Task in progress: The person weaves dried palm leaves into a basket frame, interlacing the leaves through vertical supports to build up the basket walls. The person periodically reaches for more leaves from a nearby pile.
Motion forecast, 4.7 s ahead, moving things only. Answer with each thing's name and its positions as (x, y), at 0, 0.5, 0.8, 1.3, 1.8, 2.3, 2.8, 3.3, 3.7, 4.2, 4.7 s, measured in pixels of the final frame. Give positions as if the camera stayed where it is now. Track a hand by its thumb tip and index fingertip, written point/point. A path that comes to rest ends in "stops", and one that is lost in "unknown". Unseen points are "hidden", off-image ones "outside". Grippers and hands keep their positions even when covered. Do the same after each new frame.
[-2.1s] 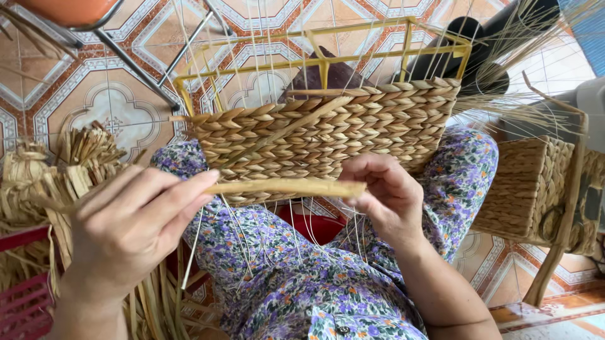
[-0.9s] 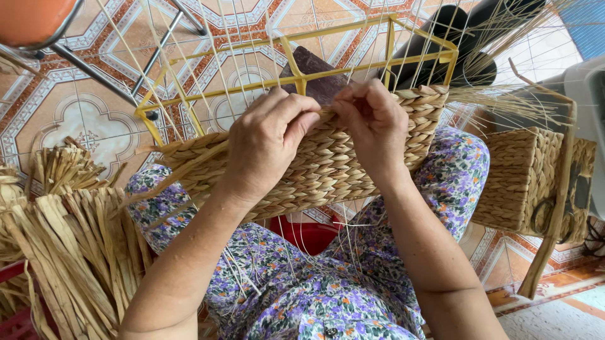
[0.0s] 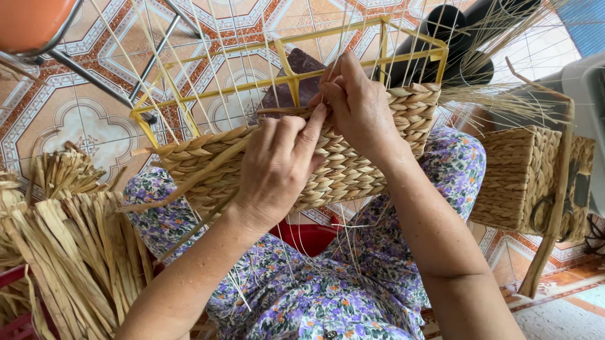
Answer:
long dried leaf strip with bent tip: (203, 172) (186, 190) (196, 185) (263, 212) (269, 215) (269, 210) (269, 210) (269, 210) (258, 245) (215, 94) (337, 23)
thin pale dried leaf strip: (210, 215) (275, 110) (266, 26) (341, 33) (274, 111) (255, 112) (253, 124) (185, 158) (175, 162) (212, 122) (168, 86)
left hand: (316, 150)/(319, 106) (284, 115)/(277, 94) (293, 119)/(288, 112) (293, 100)/(294, 92) (267, 120)/(271, 127) (235, 134)/(248, 137) (225, 141)/(232, 137) (181, 160)/(186, 152) (299, 176)/(291, 128) (199, 93)/(201, 84) (294, 91)/(291, 89)
right hand: (326, 78)/(332, 77) (304, 117)/(303, 103) (313, 100)/(319, 90) (314, 110)/(308, 93) (305, 108)/(309, 94) (451, 110)/(451, 105) (447, 109)/(447, 103) (448, 110)/(449, 103) (365, 112)/(359, 105) (290, 110)/(293, 100) (307, 98)/(308, 87)

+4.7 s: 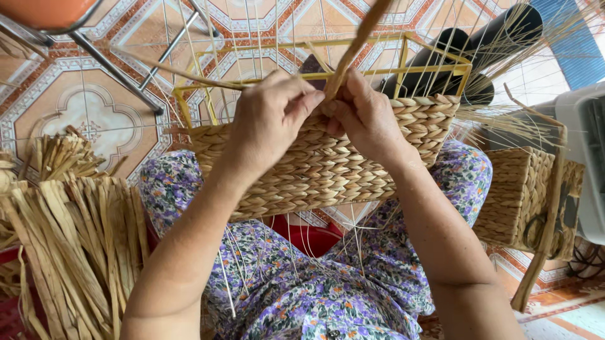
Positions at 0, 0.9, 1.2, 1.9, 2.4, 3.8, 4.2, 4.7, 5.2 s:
partly woven basket with yellow frame: (323, 132) (323, 130) (327, 129) (327, 128) (336, 127) stops
long dried leaf strip with bent tip: (364, 33) (167, 140) (107, 173) (187, 199) (238, 163) stops
long wide dried leaf strip: hidden hidden hidden hidden hidden (76, 261) (74, 260) (105, 265) (148, 213)
thin pale dried leaf strip: (199, 78) (246, 80) (261, 81) (173, 100) (213, 132) stops
left hand: (320, 92)/(315, 91) (266, 136)/(281, 122) (279, 128)/(253, 114) (267, 126)/(257, 103) (169, 159)/(154, 147) (88, 234)/(79, 239) (46, 221)/(49, 216) (179, 251)/(174, 226) (304, 207)/(304, 161)
right hand: (328, 101)/(330, 91) (318, 107)/(318, 100) (302, 103)/(303, 96) (297, 107)/(293, 101) (356, 122)/(363, 99) (423, 153)/(419, 153) (422, 153)/(417, 153) (334, 212)/(329, 163) (301, 199)/(309, 191)

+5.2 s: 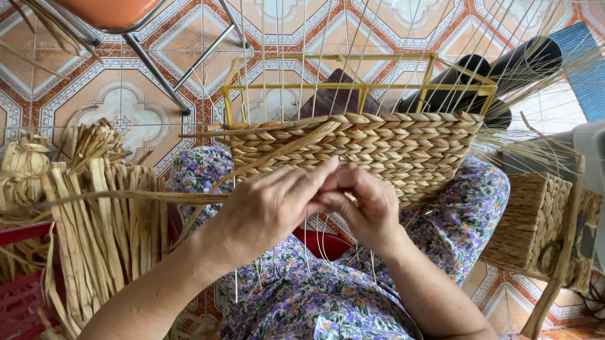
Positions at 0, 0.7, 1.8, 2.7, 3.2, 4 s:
long dried leaf strip with bent tip: (255, 164) (255, 164) (218, 194) (256, 38) (246, 34) (209, 143)
long wide dried leaf strip: (180, 197) (205, 171) (187, 156) (143, 178) (175, 225) (131, 182)
thin pale dried leaf strip: (251, 130) (251, 130) (251, 130) (230, 105) hidden hidden
left hand: (327, 205)/(332, 160) (334, 137)/(332, 127) (324, 136)/(328, 114) (319, 116)/(306, 111) (284, 77)/(300, 86) (289, 133)/(294, 118)
right hand: (324, 197)/(332, 190) (341, 112)/(348, 86) (348, 93)/(353, 92) (328, 105)/(332, 97) (326, 108)/(325, 102) (345, 86)/(345, 87)

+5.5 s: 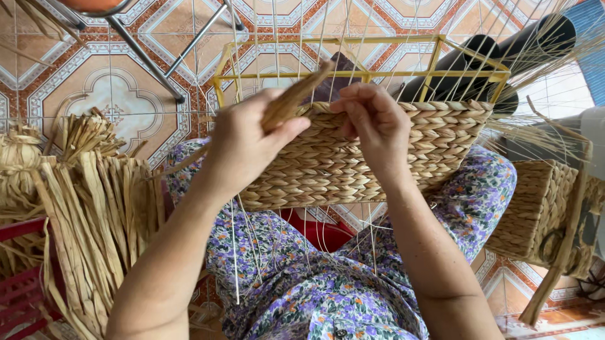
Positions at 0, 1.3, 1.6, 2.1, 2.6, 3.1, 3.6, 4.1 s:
long dried leaf strip with bent tip: hidden (326, 172) (313, 193) (288, 199) (288, 199) (283, 208) (232, 236) (280, 89)
long wide dried leaf strip: (251, 127) (252, 142) (229, 123) (207, 166) (204, 165) (180, 162) (171, 188) (163, 198)
left hand: (305, 124)/(296, 99) (279, 139)/(274, 129) (257, 136)/(248, 101) (320, 127)/(324, 107) (328, 126)/(329, 114) (329, 117)/(321, 112) (305, 132)/(321, 111) (318, 134)/(298, 126)
right hand: (352, 103)/(347, 95) (313, 222)/(297, 196) (323, 245)/(304, 238) (343, 109)/(341, 87) (353, 134)/(357, 130) (335, 133)/(341, 128) (349, 85)/(353, 84) (322, 100)/(324, 93)

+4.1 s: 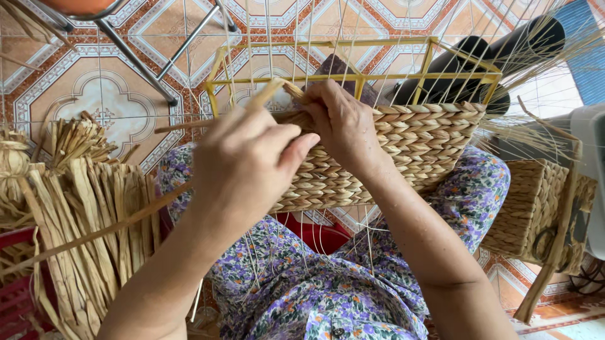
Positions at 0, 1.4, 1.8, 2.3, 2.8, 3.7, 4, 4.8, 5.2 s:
long dried leaf strip with bent tip: (269, 92) (178, 38) (192, 160) (181, 165) (183, 169) (192, 187) (205, 171) (239, 131) (199, 134)
long wide dried leaf strip: (156, 205) (222, 201) (184, 230) (134, 69) (253, 27) (145, 182) (112, 204) (205, 138) (175, 233)
left hand: (308, 136)/(288, 129) (224, 113)/(175, 71) (291, 134)/(293, 118) (288, 132)/(272, 127) (279, 90)/(280, 96) (286, 155)/(264, 118) (256, 134)/(252, 125) (279, 142)/(286, 132) (231, 135)/(227, 128)
right hand: (313, 101)/(315, 94) (307, 102)/(314, 96) (319, 89)/(319, 84) (293, 113)/(297, 102) (308, 104)/(307, 95) (301, 98)/(309, 89) (275, 131)/(274, 110) (287, 106)/(283, 94) (277, 107)/(283, 102)

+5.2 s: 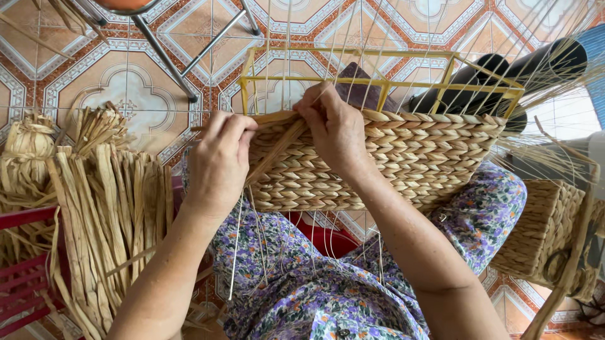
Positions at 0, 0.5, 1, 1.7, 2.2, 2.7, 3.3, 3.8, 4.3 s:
long dried leaf strip with bent tip: (222, 127) (202, 106) (177, 80) (235, 136) (270, 171) (264, 118) (256, 50) (214, 143) (162, 96)
long wide dried leaf strip: (194, 222) (126, 197) (153, 51) (128, 119) (142, 181) (165, 137) (172, 150) (185, 188) (253, 140)
left hand: (253, 131)/(250, 123) (254, 141)/(268, 122) (278, 121)/(271, 116) (273, 132)/(256, 79) (239, 133)/(226, 137) (262, 134)/(251, 117) (260, 109)/(268, 100) (260, 142)/(274, 138) (246, 127)/(234, 113)
right hand: (301, 106)/(308, 102) (295, 121)/(294, 104) (289, 111)/(292, 105) (282, 103)/(285, 99) (286, 101)/(291, 95) (298, 101)/(301, 93) (276, 105)/(279, 94) (268, 107)/(270, 93) (269, 102)/(274, 89)

